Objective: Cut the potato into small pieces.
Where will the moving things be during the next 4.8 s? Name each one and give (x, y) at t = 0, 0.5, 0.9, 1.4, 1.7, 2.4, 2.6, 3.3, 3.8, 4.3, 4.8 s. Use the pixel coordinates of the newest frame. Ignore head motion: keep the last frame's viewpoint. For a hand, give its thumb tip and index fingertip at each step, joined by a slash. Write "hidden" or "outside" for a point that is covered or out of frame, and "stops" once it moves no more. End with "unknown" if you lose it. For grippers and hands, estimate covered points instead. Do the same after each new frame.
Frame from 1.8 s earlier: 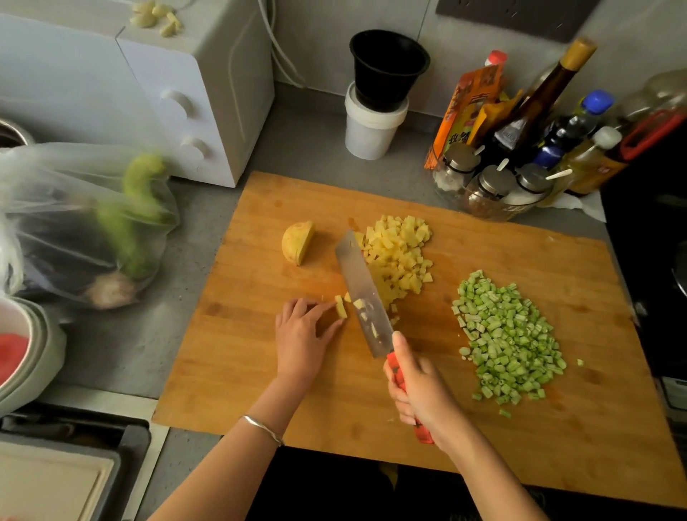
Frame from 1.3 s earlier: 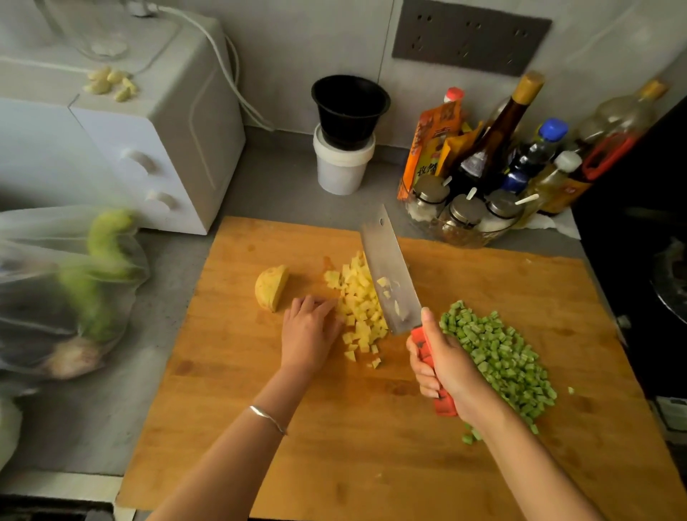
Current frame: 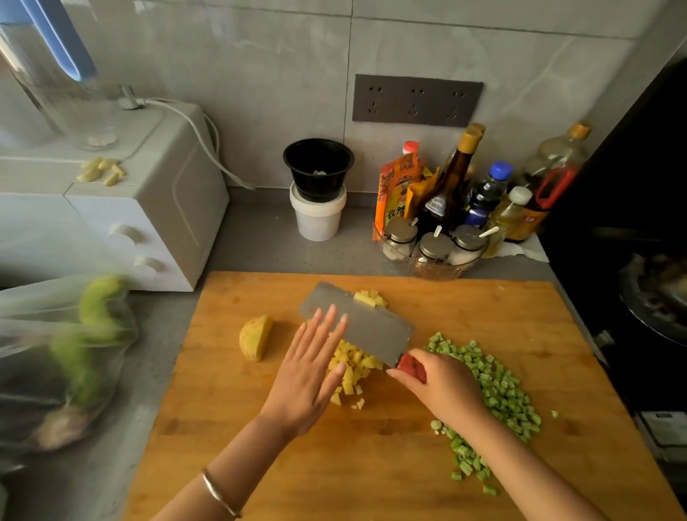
red-handled cleaver: (367, 330) (370, 364) (396, 342) (397, 321) (395, 319) (352, 320) (338, 327) (328, 370) (324, 375) (319, 379) (336, 383)
rounded potato chunk: (254, 337) (254, 337) (254, 337) (254, 337) (254, 337) (257, 332) (257, 333) (280, 394) (274, 396) (243, 358) (243, 358)
stack of potato slices: hidden hidden hidden hidden hidden hidden hidden hidden (292, 412) (280, 410) (309, 426)
pile of diced potato: (354, 354) (354, 354) (354, 354) (349, 327) (352, 332) stops
left hand: (345, 357)/(344, 313) (348, 314)/(353, 298) (316, 314)/(314, 297) (349, 328)/(322, 296) (362, 414)/(338, 321) (274, 332)/(251, 303) (267, 338)/(250, 315) (280, 414)/(280, 374) (285, 416)/(274, 378) (289, 406)/(273, 356) (317, 453)/(319, 384)
right hand: (387, 367)/(409, 372) (386, 398)/(405, 391) (418, 388)/(443, 411) (412, 361)/(425, 389) (409, 356)/(419, 383) (368, 363)/(374, 389) (351, 372)/(357, 397) (341, 411)/(349, 439) (337, 418)/(346, 448) (331, 419)/(341, 451) (351, 427)/(359, 457)

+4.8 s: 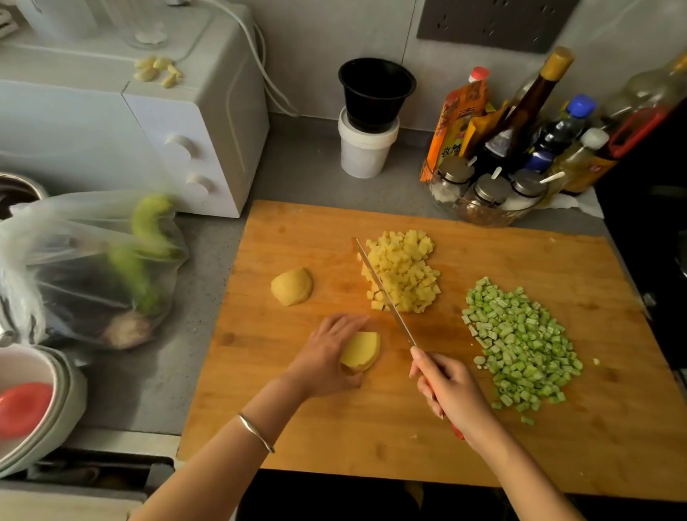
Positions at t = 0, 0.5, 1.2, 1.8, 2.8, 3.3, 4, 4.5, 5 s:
red-handled cleaver: (394, 310) (398, 329) (402, 349) (402, 350) (392, 339) (386, 349) (383, 343) (402, 333) (381, 350)
stack of potato slices: (360, 350) (366, 355) (378, 352) (375, 352) stops
left hand: (365, 374)/(368, 314) (373, 381)/(348, 314) (385, 379)/(366, 321) (368, 350)/(352, 335) (373, 350)/(353, 333) (373, 382)/(361, 355) (372, 379)/(358, 350) (386, 376)/(354, 318) (358, 356)/(351, 355)
right hand: (411, 350)/(412, 379) (422, 363)/(423, 395) (423, 378)/(430, 417) (426, 380)/(433, 423) (412, 363)/(424, 408) (407, 374)/(420, 420) (398, 357)/(409, 401) (425, 355)/(430, 401) (400, 374)/(409, 419)

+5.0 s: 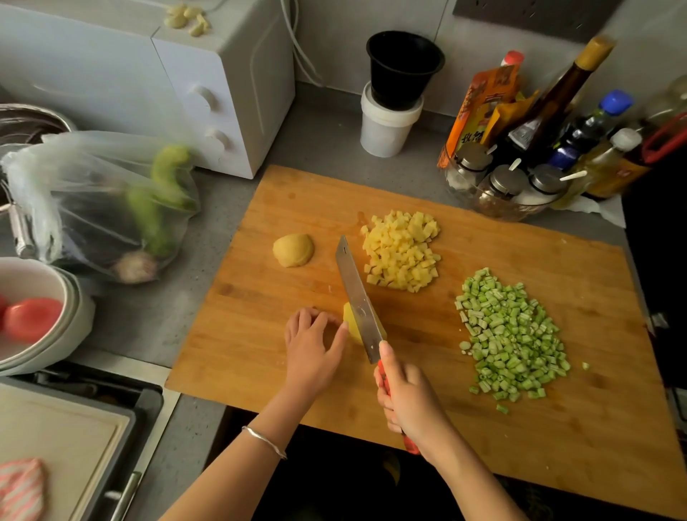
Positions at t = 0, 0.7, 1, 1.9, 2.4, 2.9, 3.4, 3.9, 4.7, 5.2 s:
red-handled cleaver: (364, 315) (356, 311) (361, 312) (399, 305) (373, 336) (439, 289) (423, 287) (418, 289) (423, 296) (414, 295)
stack of potato slices: (359, 322) (363, 320) (358, 321) (367, 319) (381, 303) (365, 320) (363, 320) (363, 320) (363, 320) (367, 327)
left hand: (344, 322)/(338, 322) (343, 322)/(339, 323) (344, 322)/(338, 319) (369, 272)/(361, 244) (374, 297)/(379, 284) (350, 298)/(353, 294) (357, 301)/(354, 289) (353, 302)/(348, 291) (357, 308)/(353, 296) (360, 346)/(384, 308)
right hand: (378, 340)/(380, 383) (369, 343)/(371, 389) (375, 333)/(380, 377) (415, 343)/(428, 376) (396, 381)/(420, 375) (453, 331)/(461, 364) (440, 328)/(446, 362) (431, 322)/(438, 358) (438, 331)/(442, 367) (428, 336)/(434, 373)

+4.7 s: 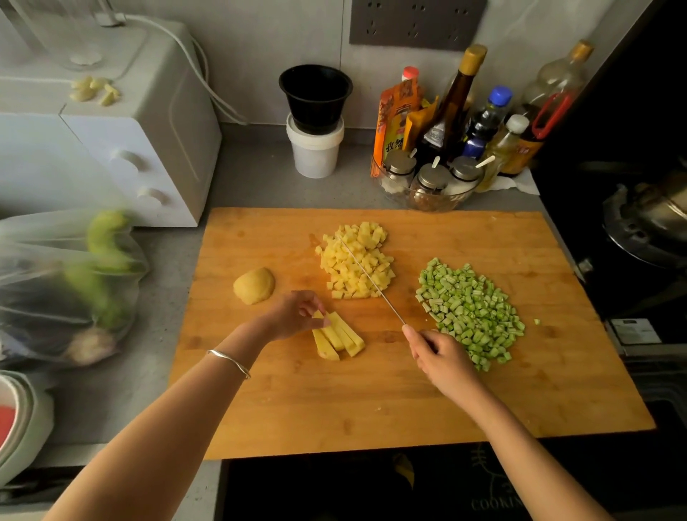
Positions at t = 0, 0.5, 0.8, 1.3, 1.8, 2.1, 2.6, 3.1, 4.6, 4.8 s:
red-handled cleaver: (384, 299) (376, 300) (373, 299) (341, 320) (344, 314) (345, 312) (338, 310) (335, 304) (323, 298) (335, 291)
stack of potato slices: (337, 335) (343, 340) (325, 326) (315, 327) (314, 323) (316, 321) (319, 317) (316, 321) (318, 316) (318, 314)
left hand: (329, 325)/(323, 315) (340, 360)/(355, 319) (343, 338)/(316, 318) (334, 338)/(301, 309) (332, 340)/(301, 304) (324, 339)/(306, 309) (331, 323)/(308, 312) (319, 338)/(301, 312) (321, 332)/(305, 307) (324, 329)/(307, 305)
right hand: (404, 328)/(418, 359) (397, 334)/(411, 366) (392, 333)/(407, 365) (359, 343)/(374, 376) (361, 333)/(372, 367) (362, 331)/(376, 366) (352, 335)/(367, 369) (360, 327)/(370, 366) (341, 317)/(356, 355) (354, 312)/(366, 346)

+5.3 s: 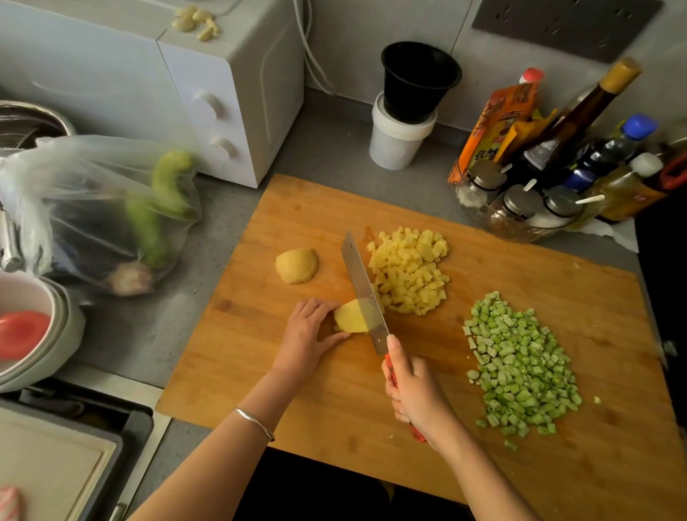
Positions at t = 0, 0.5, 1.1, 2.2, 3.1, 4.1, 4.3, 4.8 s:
red-handled cleaver: (370, 307) (376, 301) (363, 303) (356, 303) (354, 305) (392, 268) (405, 253) (396, 264)
stack of potato slices: (352, 316) (352, 315) (353, 314) (350, 316) (345, 317) (360, 288) hidden hidden
left hand: (349, 331)/(340, 303) (350, 328)/(342, 301) (352, 330)/(340, 304) (347, 349)/(341, 319) (342, 345)/(341, 317) (372, 315)/(351, 288) (382, 303)/(363, 265) (395, 290)/(402, 249)
right hand: (388, 334)/(391, 378) (392, 328)/(394, 370) (376, 329)/(382, 372) (372, 331)/(375, 374) (371, 331)/(373, 375) (417, 283)/(411, 325) (432, 268)/(424, 310) (411, 306)/(429, 318)

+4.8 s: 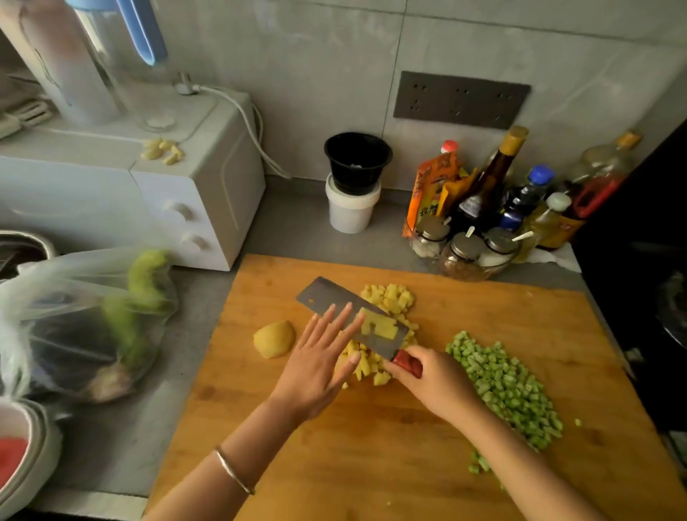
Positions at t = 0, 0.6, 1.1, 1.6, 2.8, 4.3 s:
red-handled cleaver: (363, 323) (368, 351) (373, 353) (370, 335) (326, 362) (324, 381)
rounded potato chunk: (274, 338) (274, 338) (274, 338) hidden (289, 380) (308, 391)
left hand: (361, 351)/(363, 311) (375, 349)/(385, 313) (371, 316)/(376, 297) (317, 315)/(326, 288) (302, 401)/(288, 360) (320, 408)/(309, 369)
right hand: (382, 362)/(403, 370) (386, 381)/(401, 374) (388, 385)/(408, 386) (389, 372)/(409, 390) (336, 395)/(336, 429) (333, 420)/(340, 460)

